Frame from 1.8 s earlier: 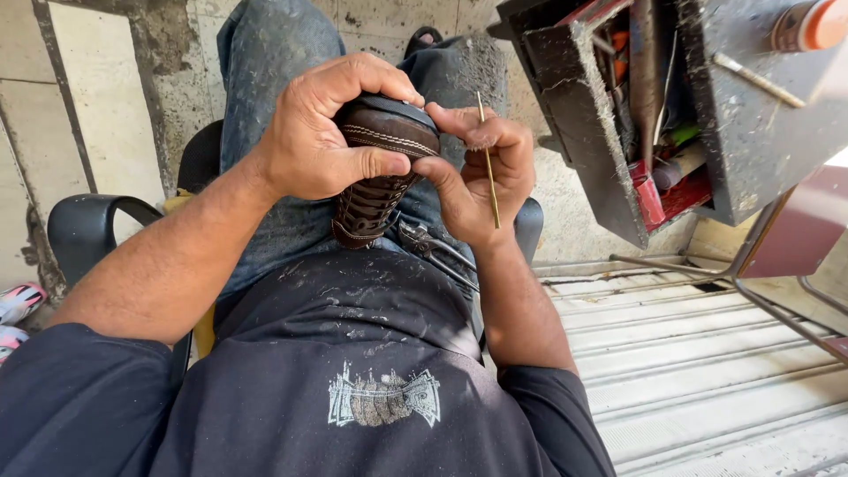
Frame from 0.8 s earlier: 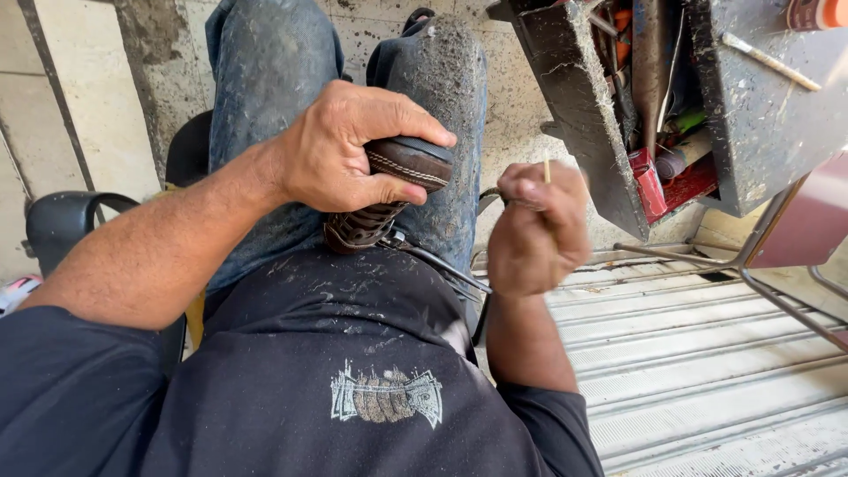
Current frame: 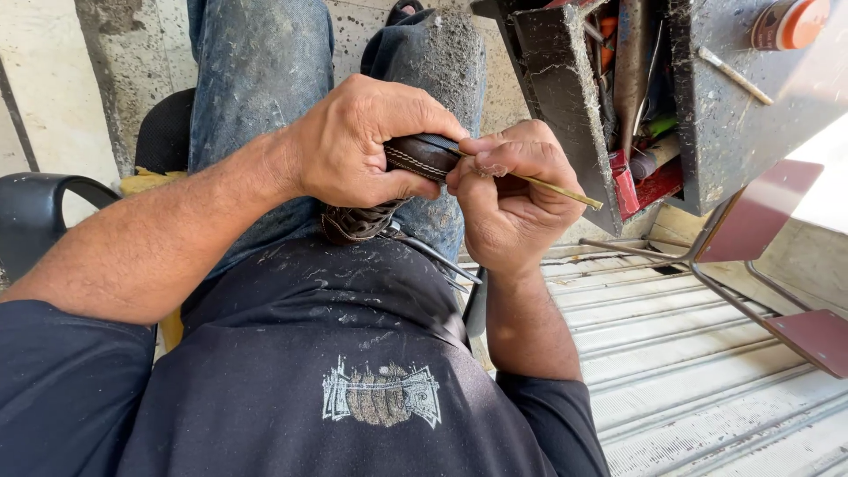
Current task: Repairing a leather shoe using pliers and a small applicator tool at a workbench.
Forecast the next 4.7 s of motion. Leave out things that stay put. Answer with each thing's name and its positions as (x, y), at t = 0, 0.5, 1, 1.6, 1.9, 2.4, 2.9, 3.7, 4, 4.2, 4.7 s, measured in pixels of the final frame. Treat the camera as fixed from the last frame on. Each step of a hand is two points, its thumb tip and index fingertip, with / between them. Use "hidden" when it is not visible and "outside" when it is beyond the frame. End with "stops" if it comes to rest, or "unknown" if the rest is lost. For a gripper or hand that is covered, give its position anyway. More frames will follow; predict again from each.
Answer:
brown leather shoe: (392, 183) (391, 184) (393, 183) (393, 182) (392, 183) (399, 171) (407, 166) (413, 162) (412, 162) (412, 152) (422, 97)
thin applicator stick: (530, 180) (528, 180) (531, 179) (531, 180) (530, 179) (566, 162) (530, 153) (542, 145) (536, 146) (564, 132) (547, 114)
left hand: (440, 198)/(470, 139) (440, 198)/(466, 144) (441, 197)/(467, 139) (441, 196)/(468, 138) (443, 196)/(468, 137) (443, 188)/(460, 128) (451, 181)/(464, 125) (454, 180)/(466, 123) (452, 180)/(464, 121) (450, 162)/(465, 107) (472, 47)/(485, 22)
right hand: (472, 154)/(486, 170) (464, 157)/(476, 166) (467, 157)/(481, 171) (468, 155)/(484, 168) (470, 157)/(484, 167) (523, 145)/(540, 159) (479, 136)/(494, 145) (487, 135)/(503, 146) (484, 134)/(502, 146) (512, 126)/(531, 135) (515, 113)/(535, 112)

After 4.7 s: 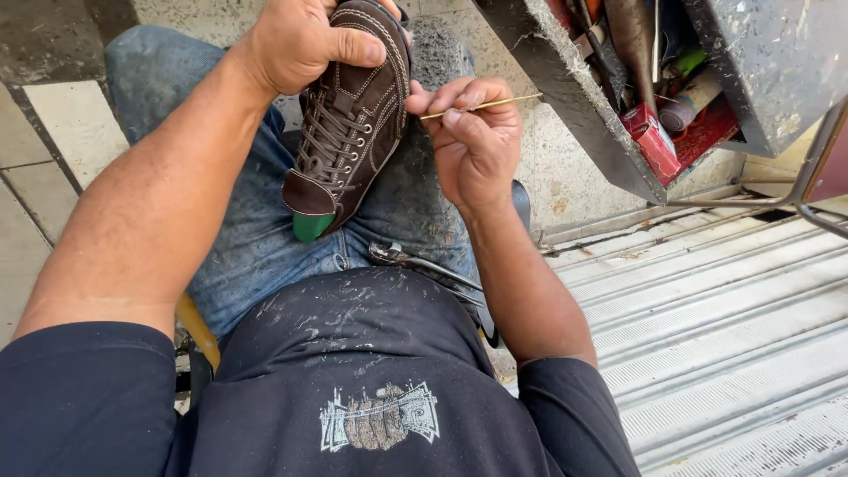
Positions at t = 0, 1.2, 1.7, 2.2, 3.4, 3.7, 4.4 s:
brown leather shoe: (352, 122) (343, 103) (341, 98) (343, 98) (340, 104) stops
thin applicator stick: (480, 106) (456, 14) (458, 25) (461, 39) (448, 34) (456, 50) (451, 46)
left hand: (385, 55)/(397, 22) (370, 49)/(388, 20) (370, 45)/(388, 18) stops
right hand: (446, 114)/(464, 108) (414, 19)/(430, 11) (417, 31)/(432, 30) (424, 43)/(446, 35) (411, 34)/(431, 26) (417, 54)/(437, 55) (414, 50)/(437, 44)

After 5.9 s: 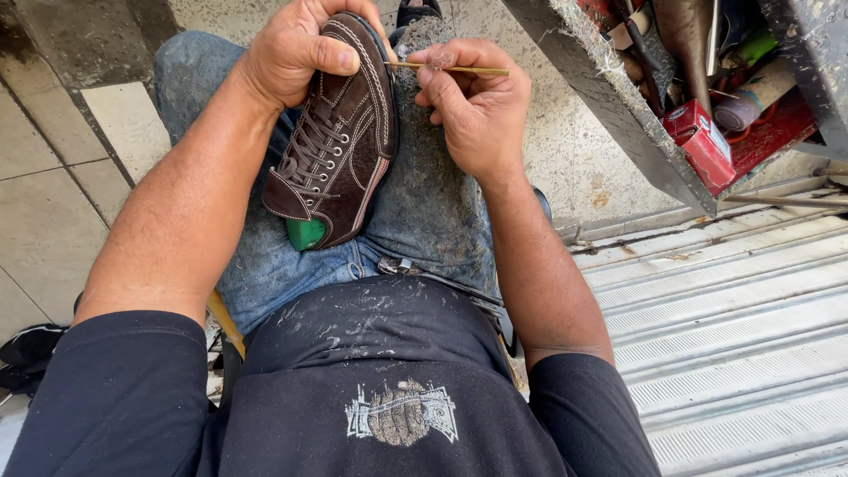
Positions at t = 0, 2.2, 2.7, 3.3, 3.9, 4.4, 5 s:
brown leather shoe: (338, 135) (223, 212) (194, 380) (246, 366) stops
thin applicator stick: (448, 68) (309, 205) (286, 334) (271, 347) (253, 363) (246, 364) (228, 373)
right hand: (424, 71)/(434, 64) (263, 263)/(285, 187) (265, 366)/(237, 299) (273, 378)/(290, 319) (226, 371)/(235, 381) (218, 372)/(224, 383) (202, 386)/(210, 389)

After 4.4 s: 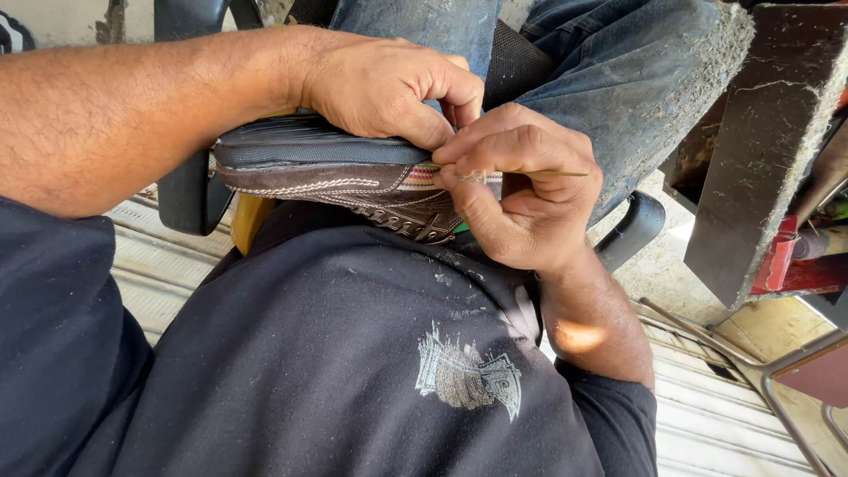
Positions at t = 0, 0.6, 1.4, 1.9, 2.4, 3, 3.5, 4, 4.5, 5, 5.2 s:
thin applicator stick: (511, 171) (495, 167) (526, 162) (562, 170) (622, 165) (588, 183) (553, 171) (546, 157) (541, 158) (464, 158) (524, 157)
left hand: (446, 153)/(458, 152) (445, 152)/(453, 146) (441, 149)/(468, 153) (427, 150)/(454, 156) (418, 149)/(453, 158) (429, 146)/(474, 161) (430, 154)/(472, 158) (428, 156)/(471, 159) (430, 154)/(473, 158) (442, 160)/(463, 167) (434, 155)/(465, 168)
right hand: (451, 160)/(467, 175) (434, 162)/(455, 171) (467, 151)/(483, 165) (496, 164)/(508, 176) (562, 159)/(579, 170) (552, 177)/(576, 181) (513, 161)/(525, 170) (505, 156)/(518, 162) (492, 156)/(506, 163) (429, 150)/(430, 159) (459, 153)/(467, 165)

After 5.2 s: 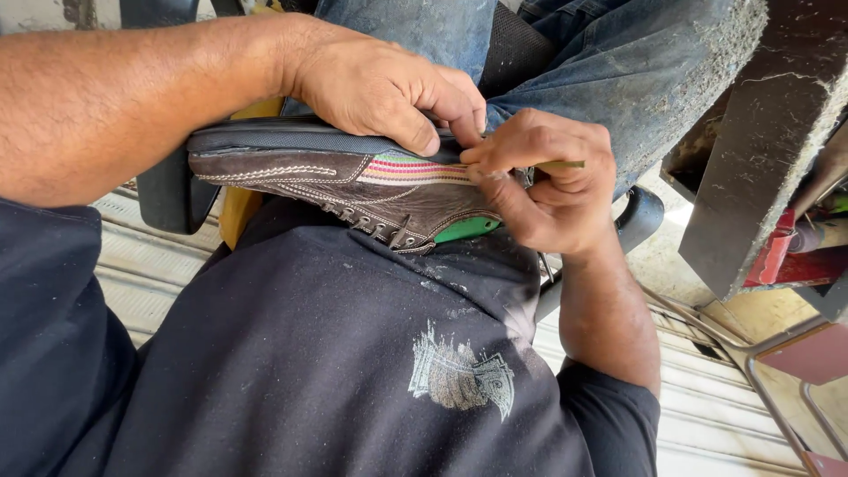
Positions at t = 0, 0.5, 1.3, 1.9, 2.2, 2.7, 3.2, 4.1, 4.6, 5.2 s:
brown leather shoe: (355, 178) (352, 183) (360, 184) (367, 182) (366, 181) (363, 183) (353, 181) (478, 178) (415, 163) (423, 180)
thin applicator stick: (533, 164) (560, 162) (589, 174) (596, 175) (597, 173) (594, 170) (563, 166) hidden hidden hidden
left hand: (434, 155)/(467, 167) (426, 156)/(471, 161) (423, 160)/(471, 165) (417, 157)/(472, 168) (416, 155)/(472, 167) (413, 155)/(469, 167) (414, 155)/(467, 158) (421, 271)/(520, 109) (568, 157)/(513, 135) (522, 191)/(516, 172)
right hand: (462, 159)/(470, 172) (500, 160)/(507, 177) (543, 171)/(562, 177) (548, 169)/(565, 177) (543, 169)/(560, 178) (546, 166)/(565, 175) (519, 163)/(533, 175) (466, 253)/(559, 135) (446, 259)/(567, 177) (474, 273)/(568, 179)

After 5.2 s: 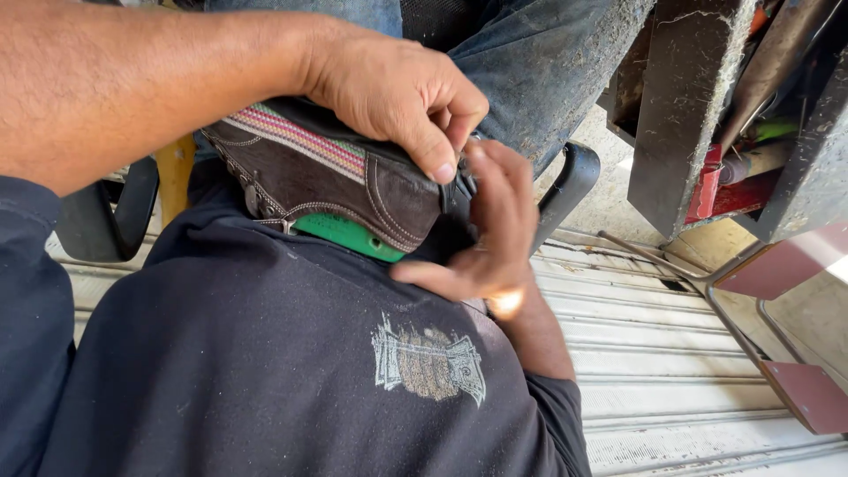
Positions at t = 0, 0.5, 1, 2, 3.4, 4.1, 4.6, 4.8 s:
thin applicator stick: hidden (516, 217) (511, 213) (491, 213) (508, 229) (507, 238) (501, 217) (503, 217)
left hand: (447, 174)/(439, 156) (447, 179)/(439, 160) (450, 182)/(438, 167) stops
right hand: (408, 263)/(481, 159) (519, 217)/(514, 226) (487, 211)/(510, 215) (467, 205)/(473, 209) (486, 222)/(507, 230) (491, 232)/(496, 238) (482, 216)/(495, 222) (483, 217)/(497, 221)

